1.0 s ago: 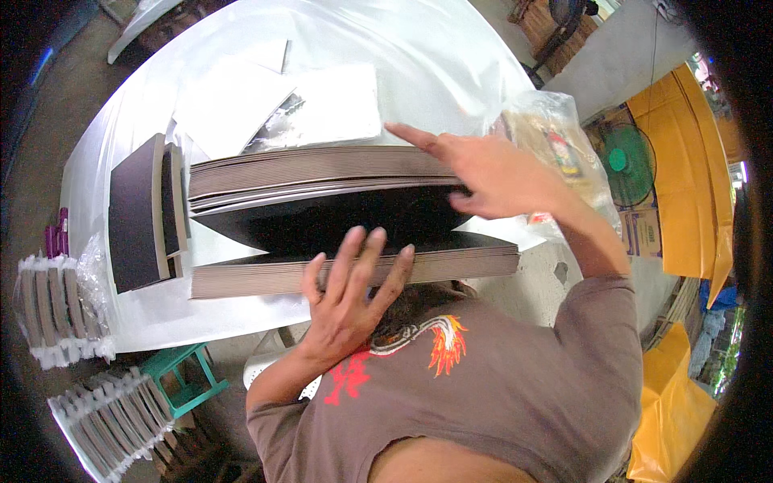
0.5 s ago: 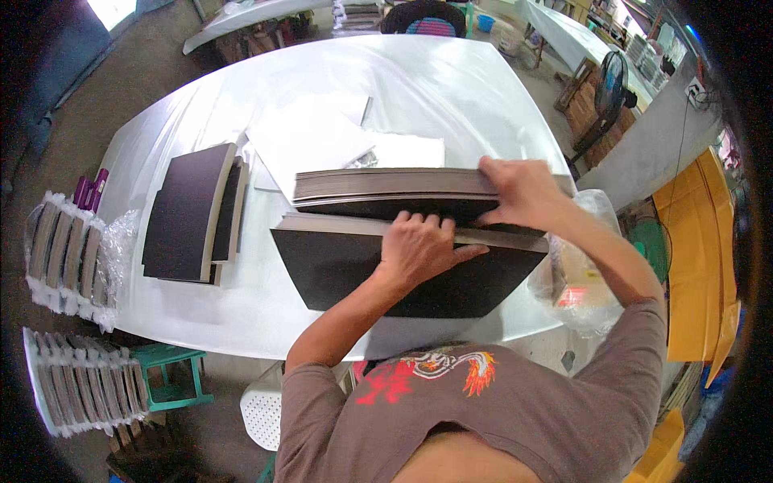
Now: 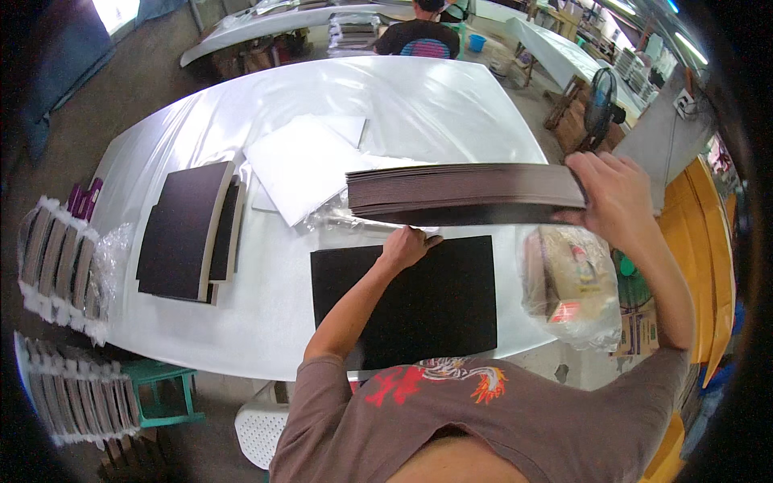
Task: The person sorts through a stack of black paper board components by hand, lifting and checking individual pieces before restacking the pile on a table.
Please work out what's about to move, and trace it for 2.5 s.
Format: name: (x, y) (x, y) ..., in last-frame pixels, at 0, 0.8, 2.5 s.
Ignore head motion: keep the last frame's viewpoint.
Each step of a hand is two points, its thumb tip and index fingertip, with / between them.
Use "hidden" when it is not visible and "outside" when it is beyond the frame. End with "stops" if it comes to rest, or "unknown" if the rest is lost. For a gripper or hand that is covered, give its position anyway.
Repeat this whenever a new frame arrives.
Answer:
thick stack of black paper boards: (465, 196) (433, 299) (174, 220)
stack of black paper boards: (405, 299) (404, 323) (404, 323)
left hand: (442, 240)/(420, 243) (364, 338)/(335, 260) (129, 199)/(126, 210)
right hand: (567, 216)/(573, 168) (542, 307)/(545, 252) (214, 191)/(223, 200)

